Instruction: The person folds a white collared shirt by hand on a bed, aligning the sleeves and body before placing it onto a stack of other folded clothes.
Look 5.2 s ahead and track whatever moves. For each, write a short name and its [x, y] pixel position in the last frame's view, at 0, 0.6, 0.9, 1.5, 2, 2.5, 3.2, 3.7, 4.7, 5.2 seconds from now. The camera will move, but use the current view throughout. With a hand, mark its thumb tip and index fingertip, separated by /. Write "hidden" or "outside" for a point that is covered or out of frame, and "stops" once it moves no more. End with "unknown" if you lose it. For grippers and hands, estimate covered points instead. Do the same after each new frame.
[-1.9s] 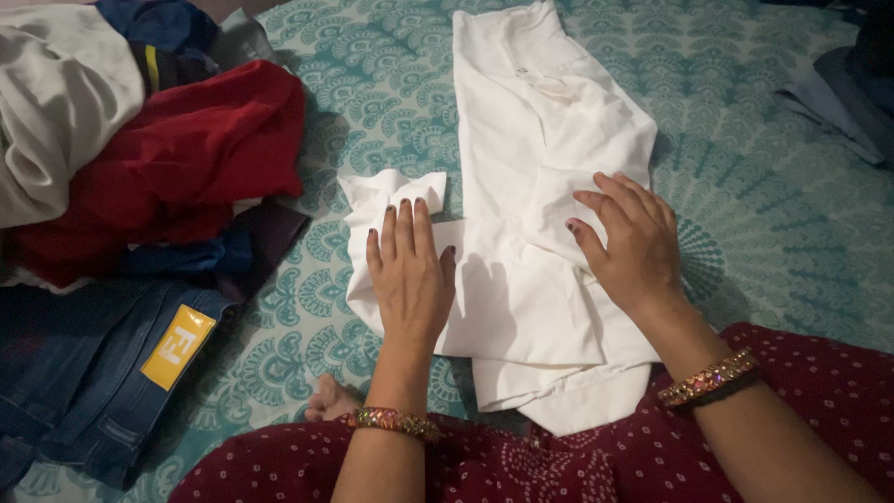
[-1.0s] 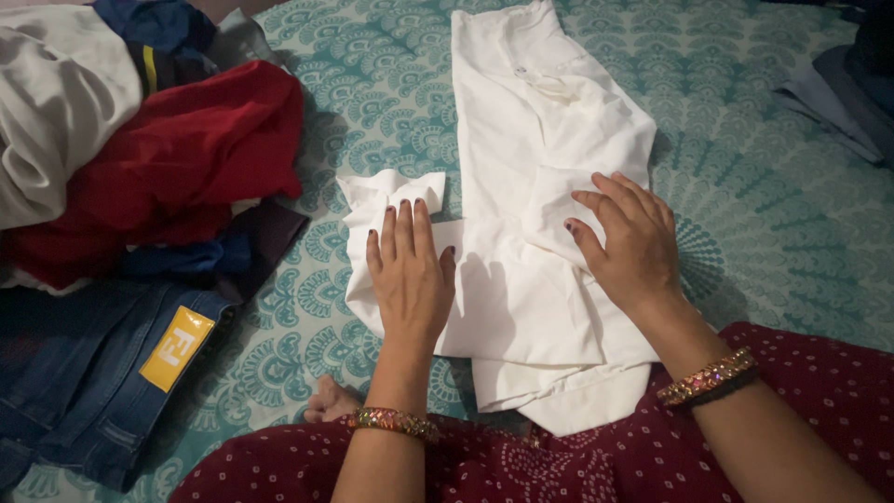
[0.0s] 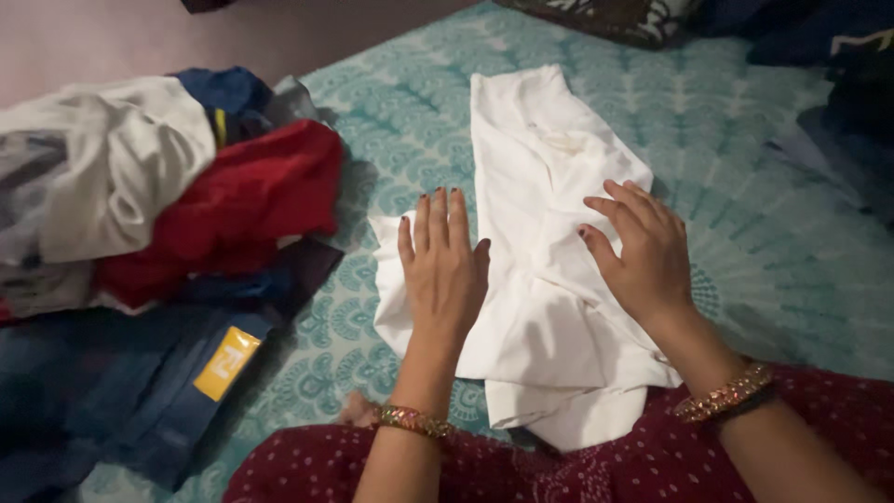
white collared shirt: [549, 263] [549, 263] [549, 263] [549, 263] [549, 263] [549, 263] [592, 234] [585, 211] [594, 205] [579, 191]
left hand: [484, 245]/[453, 191] [482, 212]/[427, 102] [490, 224]/[413, 59] [531, 136]/outside [531, 157]/[499, 95] [570, 206]/[548, 168] [581, 248]/[589, 209] [591, 250]/[595, 217] [590, 223]/[588, 193] [582, 227]/[585, 205]
right hand: [584, 233]/[590, 203] [669, 182]/[694, 121] [716, 186]/[762, 96] [695, 125]/[731, 44] [591, 116]/[597, 78] [582, 179]/[584, 157] [582, 219]/[609, 174] [587, 182]/[597, 178] [613, 170]/[616, 152] [565, 153]/[582, 121]

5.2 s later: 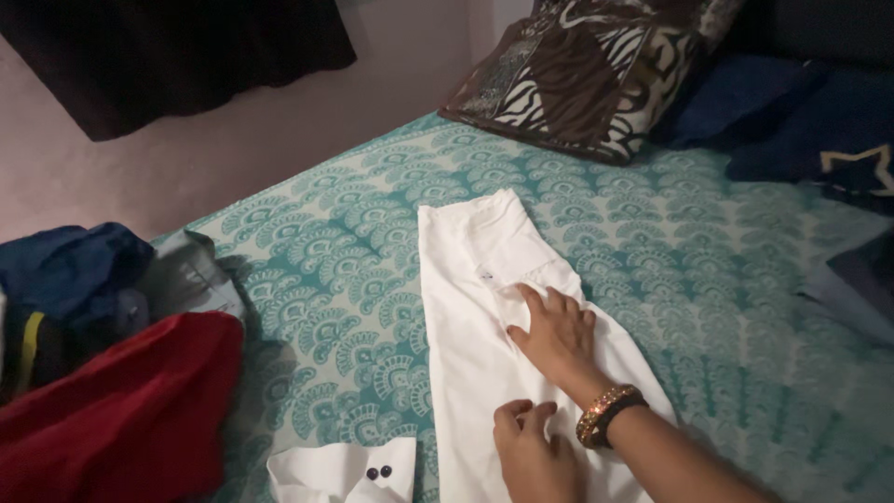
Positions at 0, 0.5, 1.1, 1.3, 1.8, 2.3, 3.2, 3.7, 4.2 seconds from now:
white collared shirt: [538, 388] [531, 384] [512, 365] [511, 360] [503, 358] [512, 369] [556, 432] [558, 471] outside
left hand: [551, 441]/[548, 404] [565, 432]/[563, 403] [550, 412]/[559, 381] [552, 409]/[556, 374] [549, 412]/[539, 371] [549, 428]/[524, 378] outside/[480, 501] outside outside
right hand: [510, 332]/[524, 287] [501, 322]/[523, 271] [525, 322]/[531, 305] [521, 316]/[521, 299] [517, 215]/[532, 215] [476, 307]/[488, 275] [549, 495]/[548, 461] outside outside

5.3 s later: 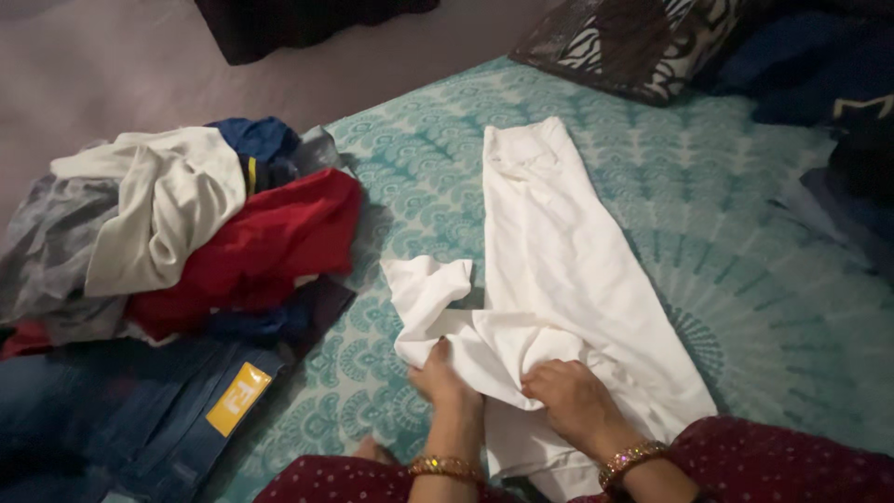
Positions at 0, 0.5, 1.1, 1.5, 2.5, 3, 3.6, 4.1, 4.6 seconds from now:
white collared shirt: [576, 291] [578, 292] [585, 283] [576, 288] [572, 287] [582, 292] [582, 277] [585, 260] [573, 269]
left hand: [444, 336]/[431, 337] [404, 314]/[406, 307] [382, 260]/[383, 248] [382, 257]/[376, 242] [396, 217]/[347, 205] [473, 214]/[432, 176] [503, 224]/[470, 220] [524, 197]/[537, 166] [526, 246]/[524, 223]
right hand: [540, 390]/[525, 388] [559, 391]/[546, 388] [562, 390]/[559, 385] [525, 421]/[504, 342] [522, 356]/[520, 325] [550, 379]/[548, 371] [544, 301]/[560, 268] [559, 295]/[544, 281] [588, 224]/[595, 207]

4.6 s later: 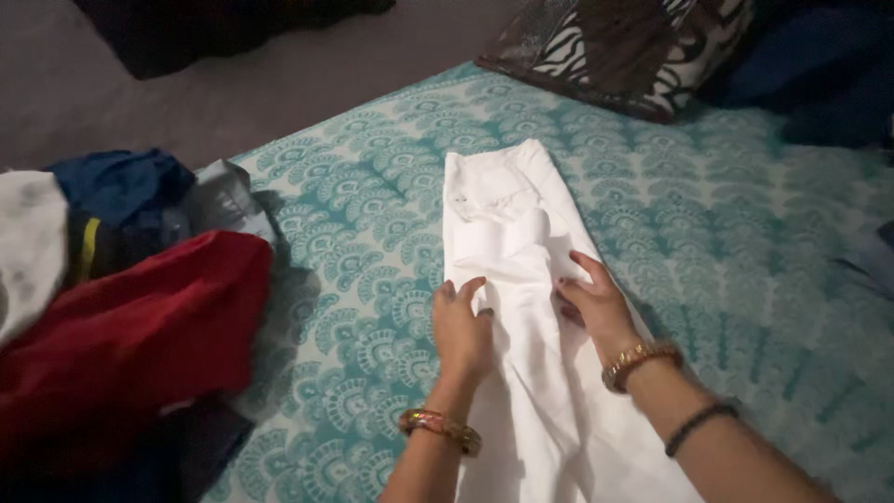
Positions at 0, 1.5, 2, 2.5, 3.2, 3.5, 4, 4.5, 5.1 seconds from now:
white collared shirt: [545, 349] [539, 327] [549, 367] [542, 399] [536, 401] [536, 408] [536, 406] [527, 402] [552, 392]
left hand: [480, 316]/[476, 283] [494, 329]/[495, 328] [494, 385]/[479, 398] [474, 458]/[476, 461] [455, 497]/outside outside/[405, 501] outside outside [458, 400]/[433, 398]
right hand: [562, 285]/[570, 258] [538, 290]/[553, 265] [567, 356]/[561, 343] [556, 429]/[546, 405] outside outside/[676, 451] [610, 502]/[666, 478] outside/[635, 469] [602, 369]/[654, 354]

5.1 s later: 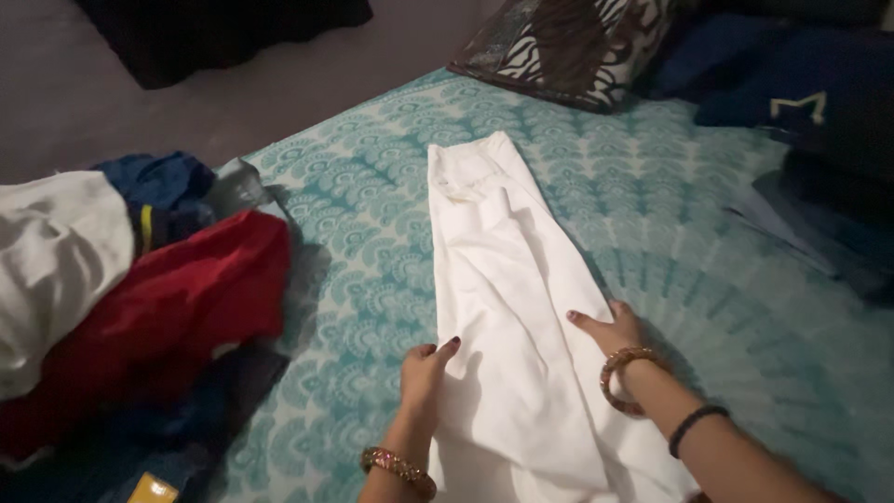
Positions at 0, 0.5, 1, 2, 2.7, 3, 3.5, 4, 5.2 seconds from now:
white collared shirt: [531, 335] [528, 304] [519, 280] [515, 258] [531, 261] [522, 280] [528, 293] [516, 284] [505, 250]
left hand: [455, 341]/[434, 347] [476, 283]/[465, 285] [465, 214]/[472, 225] [453, 170]/[450, 140] [444, 181]/[428, 150] [432, 215]/[422, 212] [402, 221]/[413, 223] [471, 224]/[463, 218] [457, 162]/[453, 147]
right hand: [570, 315]/[612, 304] [557, 246]/[567, 252] [532, 194]/[536, 207] [532, 124]/[528, 119] [470, 313]/[469, 256] [483, 310]/[455, 287] [499, 188]/[505, 179] [509, 213]/[548, 188] [516, 149]/[510, 131]

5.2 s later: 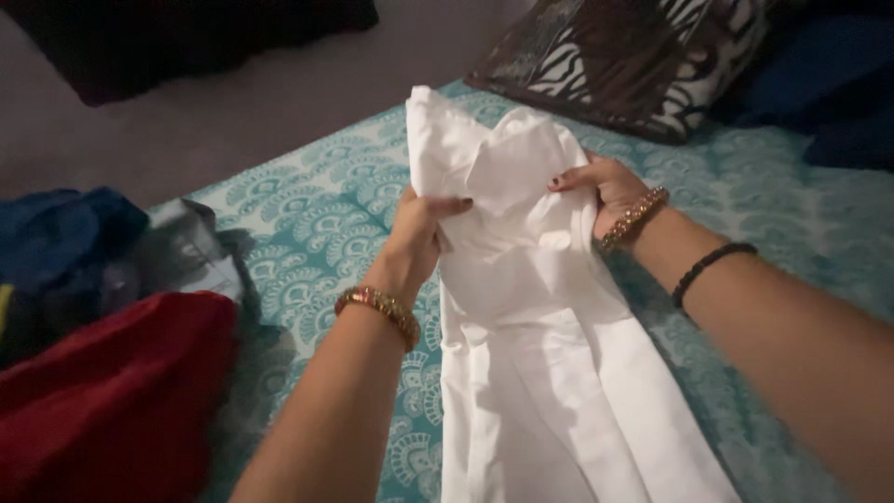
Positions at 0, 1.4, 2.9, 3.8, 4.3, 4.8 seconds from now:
white collared shirt: [538, 335] [585, 502] [564, 449] [557, 473] outside outside
left hand: [465, 204]/[457, 178] [477, 371]/[475, 357] [482, 327]/[473, 309] [491, 436]/[450, 399] outside/[424, 445] unknown
right hand: [555, 182]/[542, 154] [607, 343]/[597, 336] [554, 326]/[569, 307] [592, 415]/[634, 352] outside/[643, 450] unknown

